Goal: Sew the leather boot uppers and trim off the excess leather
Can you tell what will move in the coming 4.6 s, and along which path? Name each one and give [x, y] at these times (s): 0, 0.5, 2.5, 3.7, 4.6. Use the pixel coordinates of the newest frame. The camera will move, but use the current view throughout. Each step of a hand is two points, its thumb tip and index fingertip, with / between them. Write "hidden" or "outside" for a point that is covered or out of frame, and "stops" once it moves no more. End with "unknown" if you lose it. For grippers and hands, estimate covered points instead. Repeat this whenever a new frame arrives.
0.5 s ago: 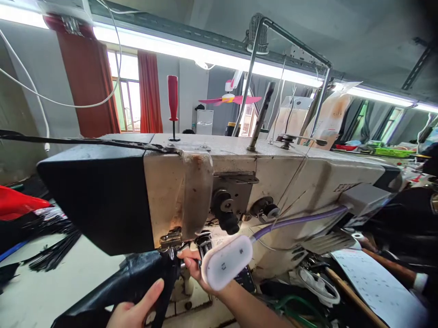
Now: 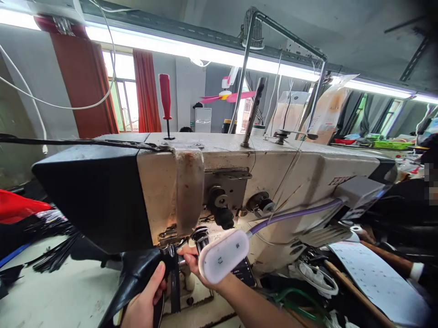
dark leather boot upper: [133, 278] [128, 275] outside outside outside
left hand: [166, 261]/[165, 281] [167, 250]/[175, 267] outside outside outside
right hand: [182, 262]/[178, 255] [186, 257]/[180, 253] outside outside outside

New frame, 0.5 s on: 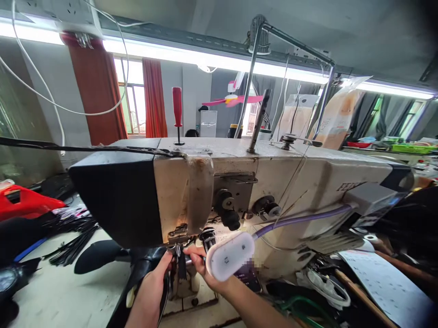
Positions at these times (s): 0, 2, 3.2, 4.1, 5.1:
dark leather boot upper: [137, 272] outside outside outside outside
left hand: [174, 249]/[180, 267] outside outside outside outside
right hand: [191, 257]/[185, 253] outside outside outside outside

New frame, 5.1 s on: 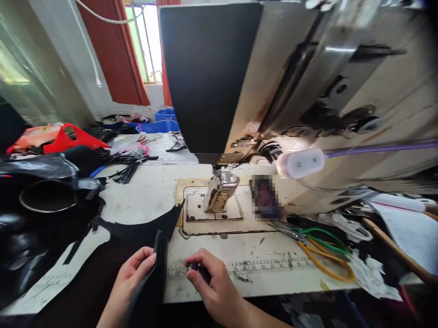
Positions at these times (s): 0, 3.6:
dark leather boot upper: [116, 269] [183, 257]
scissors with green and yellow handles: [307, 241] outside
light blue thread snips: [200, 270] [252, 221]
left hand: [159, 252]/[155, 264] [244, 275]/[238, 277]
right hand: [188, 272]/[185, 268] outside

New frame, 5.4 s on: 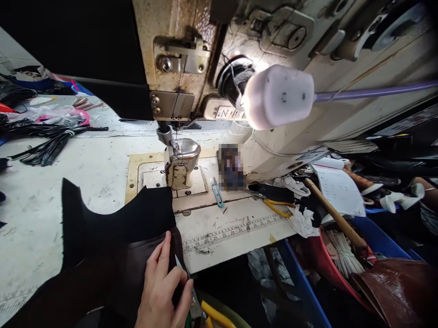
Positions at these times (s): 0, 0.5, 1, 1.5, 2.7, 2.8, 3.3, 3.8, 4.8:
dark leather boot upper: [120, 264] [127, 269] [125, 267] [132, 266] [141, 286] [143, 288] [145, 291] [143, 289] [139, 299]
scissors with green and yellow handles: hidden hidden [195, 281] [219, 263] [241, 268] [243, 268] [232, 245] [226, 237] [221, 241]
left hand: [183, 276]/[184, 289] [179, 281]/[183, 292] [178, 284]/[181, 299] [175, 313]/[172, 318] [178, 251]/[179, 240] [176, 252]/[180, 245] [176, 254]/[178, 257] [173, 250]/[173, 258] [181, 250]/[180, 255]

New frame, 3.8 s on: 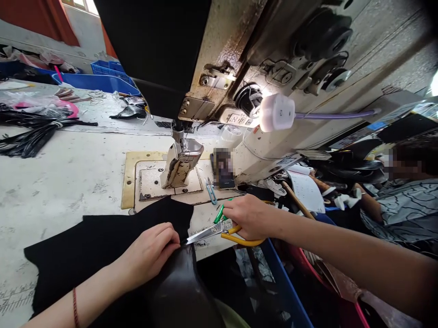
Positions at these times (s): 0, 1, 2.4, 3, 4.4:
dark leather boot upper: [147, 278] [143, 288] [138, 283] [138, 285] [124, 287]
scissors with green and yellow handles: [222, 229] [218, 232] [203, 239] [191, 243] [185, 244]
left hand: [176, 240]/[175, 249] [183, 240]/[182, 245] [180, 236]/[176, 239] [179, 226]/[173, 231] [165, 210]/[164, 218]
right hand: [236, 224]/[235, 223] [230, 229]/[231, 227] [217, 236]/[215, 232] [204, 242]/[200, 236] [202, 242]/[195, 235]

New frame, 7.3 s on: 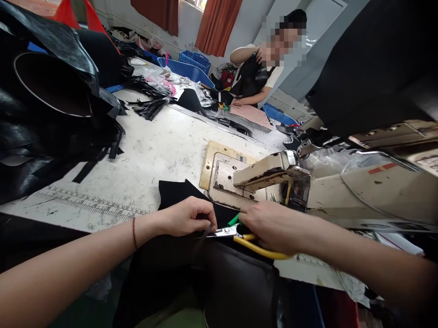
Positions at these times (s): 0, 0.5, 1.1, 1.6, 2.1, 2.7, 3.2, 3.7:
dark leather boot upper: [205, 260] [197, 263] [202, 260] [203, 258] [200, 255] [203, 259] [214, 261] [213, 258]
scissors with green and yellow handles: [235, 231] [225, 235] [227, 234] [220, 234] [208, 231] [216, 222] stops
left hand: [209, 226]/[215, 232] [214, 223]/[214, 226] [218, 222]/[212, 224] [220, 222]/[214, 224] [212, 212]/[207, 196] [188, 227]/[186, 227] [201, 233]/[191, 239] [200, 228]/[193, 239]
right hand: [255, 234]/[252, 233] [244, 236]/[238, 235] [246, 231]/[241, 229] [237, 234]/[232, 230] [224, 236]/[220, 227] [236, 230]/[230, 222] stops

